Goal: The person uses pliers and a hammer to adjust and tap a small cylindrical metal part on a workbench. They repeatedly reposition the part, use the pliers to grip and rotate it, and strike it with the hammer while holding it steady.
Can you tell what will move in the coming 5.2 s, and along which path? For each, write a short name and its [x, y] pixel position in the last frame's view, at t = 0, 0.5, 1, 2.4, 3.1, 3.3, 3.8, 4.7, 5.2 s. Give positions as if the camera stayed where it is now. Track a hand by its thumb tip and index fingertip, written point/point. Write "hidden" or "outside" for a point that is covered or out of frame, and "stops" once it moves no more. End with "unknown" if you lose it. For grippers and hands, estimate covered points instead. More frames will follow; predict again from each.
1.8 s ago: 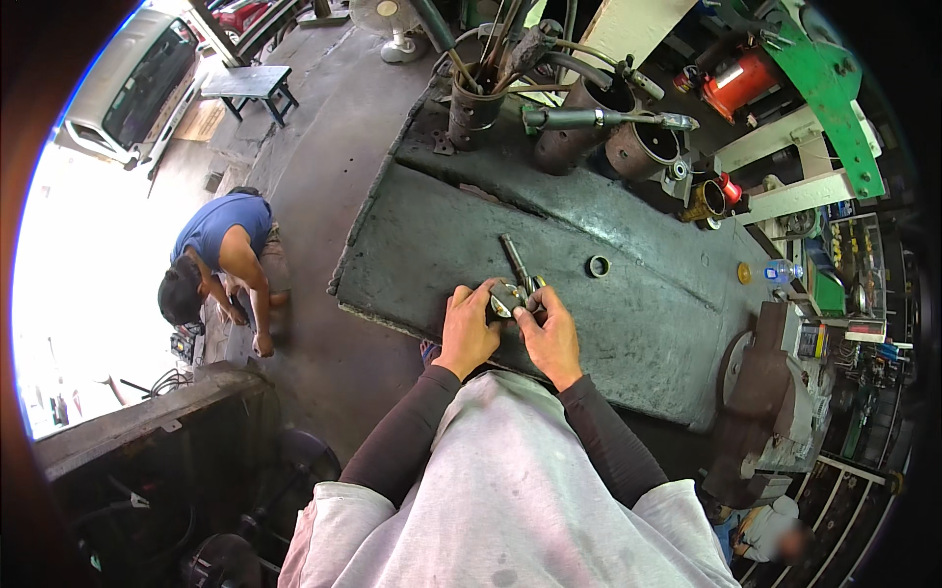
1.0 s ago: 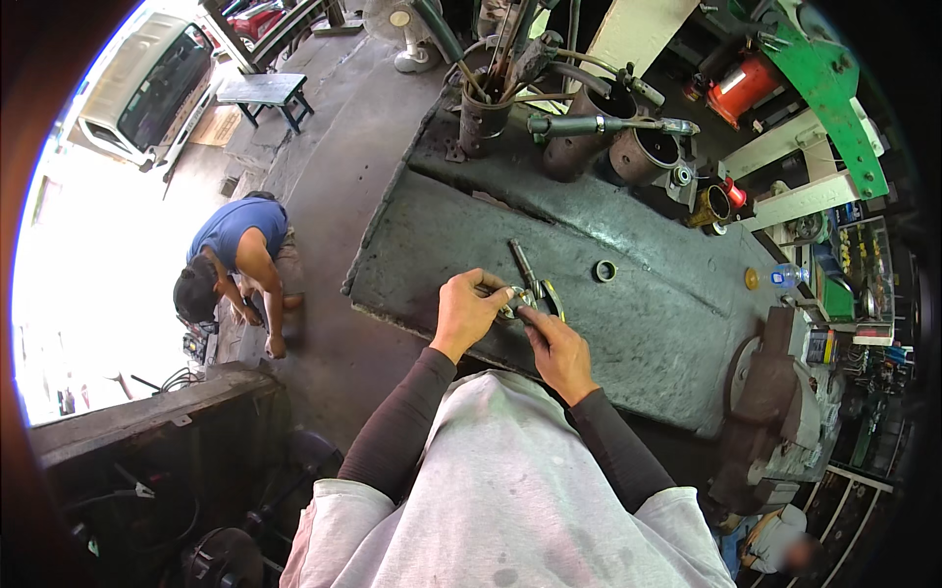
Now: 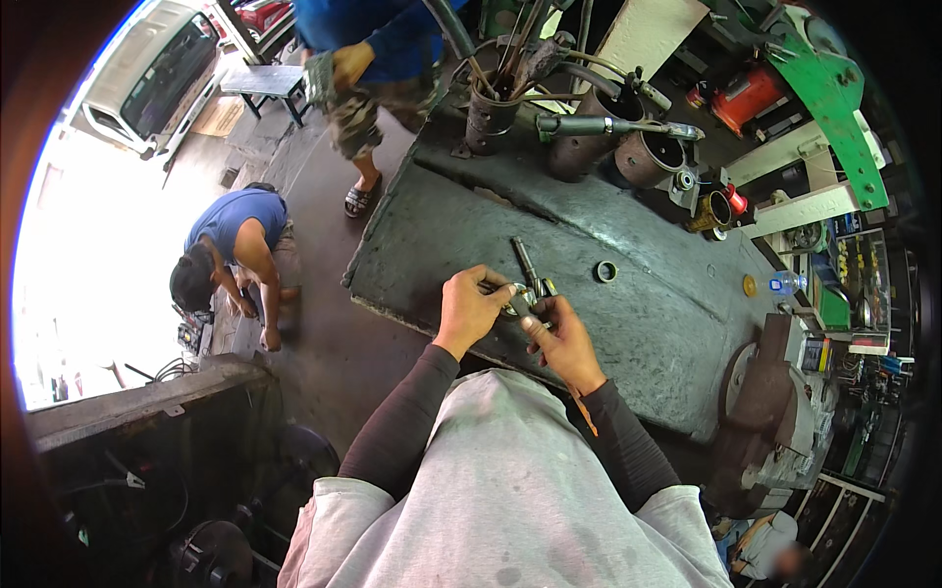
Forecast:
flat grey hand file: [527, 315] [528, 312] [529, 314] [530, 320] [523, 309] [533, 320] [516, 300] [515, 298] [526, 311]
left hand: [511, 288]/[503, 286] [510, 289]/[503, 287] [508, 319]/[510, 282] stops
right hand: [526, 317]/[532, 310] [525, 307]/[522, 328] [528, 312]/[533, 334] [522, 309]/[536, 298] [521, 311]/[533, 308] [523, 310]/[536, 306] [523, 309]/[534, 303] stops

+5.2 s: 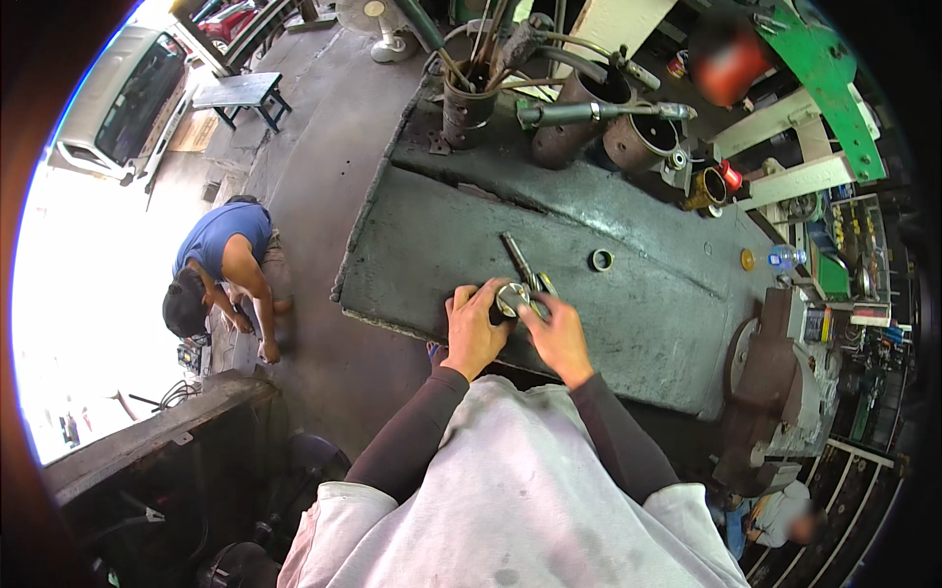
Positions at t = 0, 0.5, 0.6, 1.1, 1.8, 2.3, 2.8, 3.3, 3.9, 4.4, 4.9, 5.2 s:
flat grey hand file: [523, 307] [529, 318] [517, 301] [529, 316] [512, 297] [526, 316] [553, 329] [527, 314] [523, 308] [531, 321] [570, 347] [566, 343]
right hand: [519, 305]/[525, 294] [520, 309]/[527, 302] [518, 308]/[523, 295] [521, 308]/[527, 303] [518, 306]/[521, 293] [521, 306]/[527, 293] [556, 340]/[560, 323] [525, 314]/[534, 300] [520, 305]/[529, 292] [535, 323]/[542, 306] [574, 351]/[572, 344] [566, 344]/[563, 349]

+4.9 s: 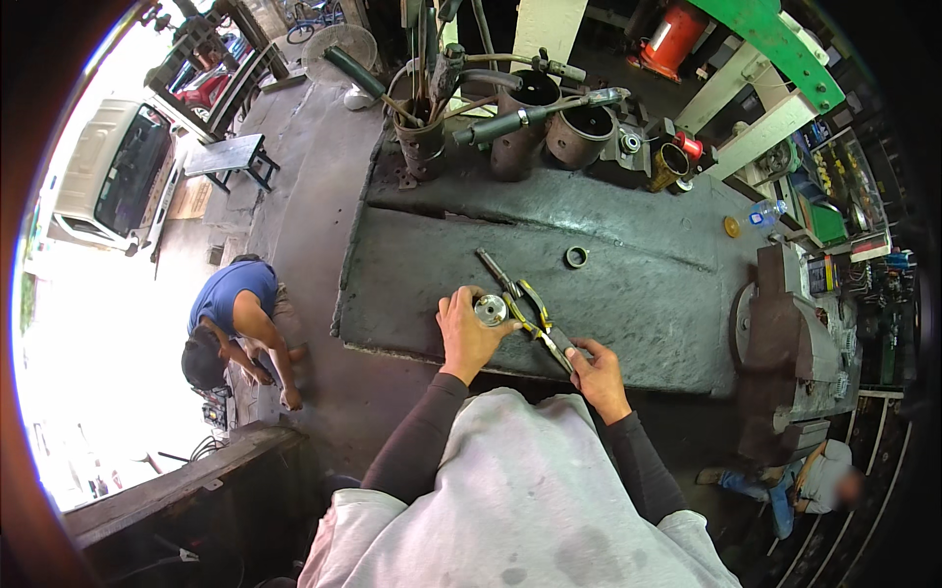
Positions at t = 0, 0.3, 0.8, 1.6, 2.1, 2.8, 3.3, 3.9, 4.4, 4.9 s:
flat grey hand file: [564, 347] [557, 343] [525, 337] [518, 331] [536, 320] [520, 328] [509, 322] stops
left hand: [507, 329]/[487, 292] [500, 334]/[484, 294] [506, 337]/[490, 298] [501, 337]/[489, 298] [508, 336]/[494, 295] [502, 337]/[490, 297] [498, 338]/[490, 308] [497, 336]/[492, 314] [501, 337]/[492, 308] [495, 334]/[484, 299]
right hand: [567, 350]/[566, 344] [557, 344]/[556, 350] [530, 343]/[532, 351] [516, 328]/[533, 331] [532, 321]/[546, 325] [518, 326]/[534, 330] [516, 328]/[531, 332] [525, 350]/[509, 323] [524, 348]/[506, 321] [520, 346]/[499, 319]

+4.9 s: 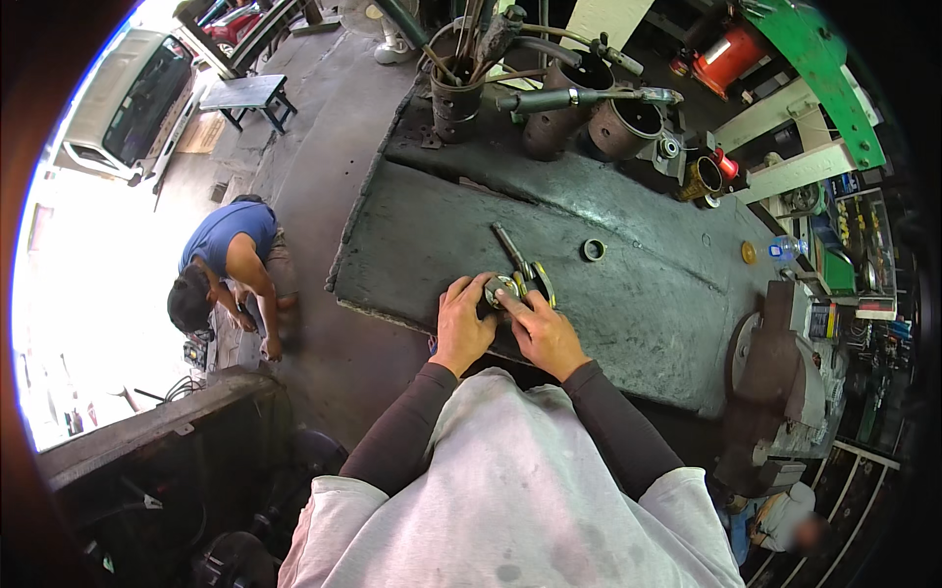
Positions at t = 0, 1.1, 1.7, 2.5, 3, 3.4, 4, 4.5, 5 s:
flat grey hand file: [509, 301] [508, 306] [517, 308] [520, 309] [507, 298] [517, 308] [521, 313] [512, 303] [545, 334]
right hand: [521, 331]/[505, 299] [520, 333]/[502, 303] [523, 330]/[507, 301] [524, 327]/[507, 300] [524, 329]/[507, 300] [523, 327]/[506, 299] [522, 328]/[505, 300] [524, 330]/[508, 300] [547, 350]/[535, 323]

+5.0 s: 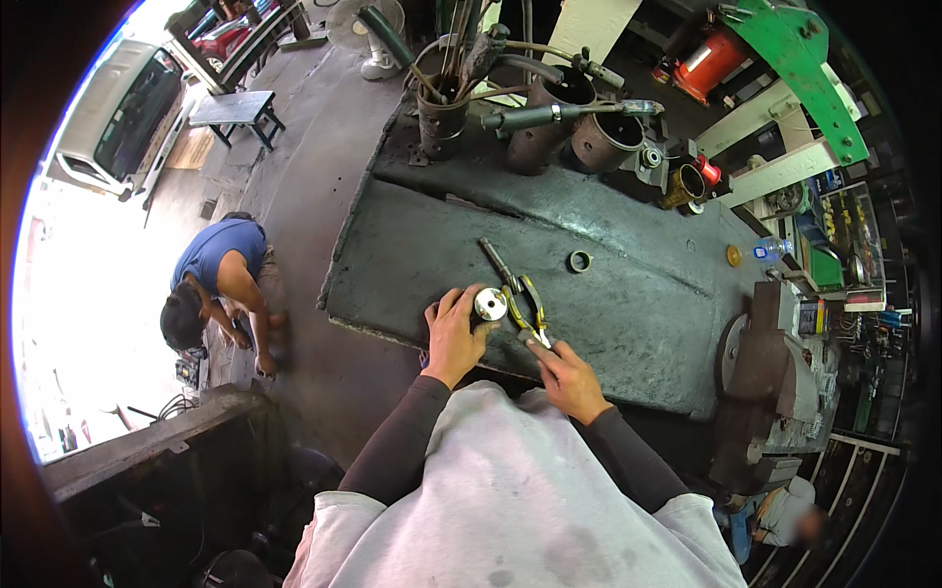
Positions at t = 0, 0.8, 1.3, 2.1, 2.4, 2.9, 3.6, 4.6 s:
flat grey hand file: [534, 345] [499, 313] [495, 310] [495, 306] [540, 344] [514, 346] [492, 318] [491, 319]
right hand: [537, 361]/[524, 335] [509, 336]/[492, 308] [509, 336]/[492, 309] [508, 332]/[491, 305] [548, 365]/[533, 339] [520, 371]/[507, 341] [508, 346]/[490, 318] [512, 349]/[491, 321]

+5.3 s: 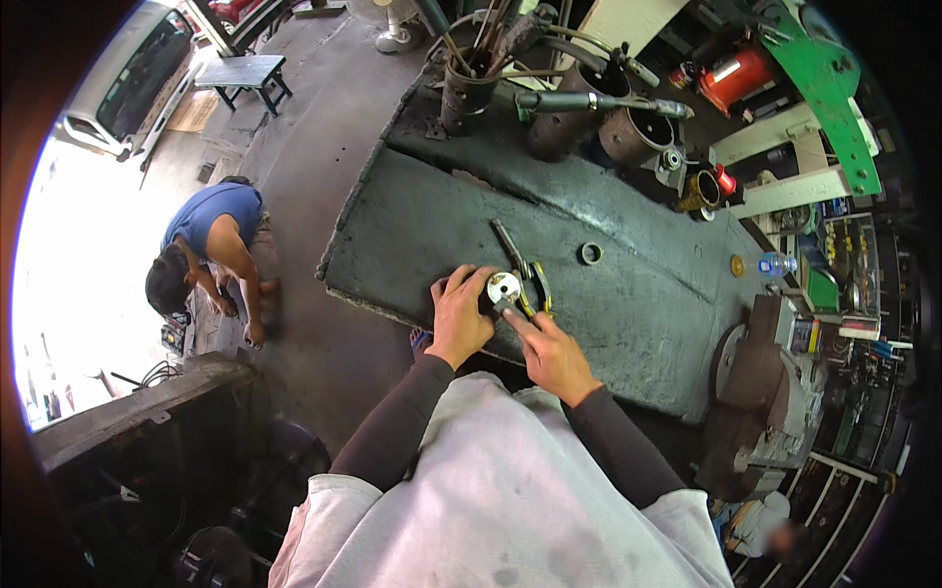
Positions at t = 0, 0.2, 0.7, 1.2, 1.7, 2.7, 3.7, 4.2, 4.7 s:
left hand: [484, 307]/[493, 270] [482, 303]/[493, 270] [495, 301]/[492, 277] [500, 306]/[510, 273] [496, 295]/[497, 277] [507, 292]/[502, 274] [500, 296]/[502, 280] stops
right hand: [519, 336]/[501, 306] [515, 338]/[499, 306] [516, 338]/[507, 304] [517, 344]/[511, 308] [514, 341]/[508, 303] [531, 329]/[526, 296] [525, 335]/[515, 301] [516, 334]/[506, 298] [518, 335]/[508, 297]

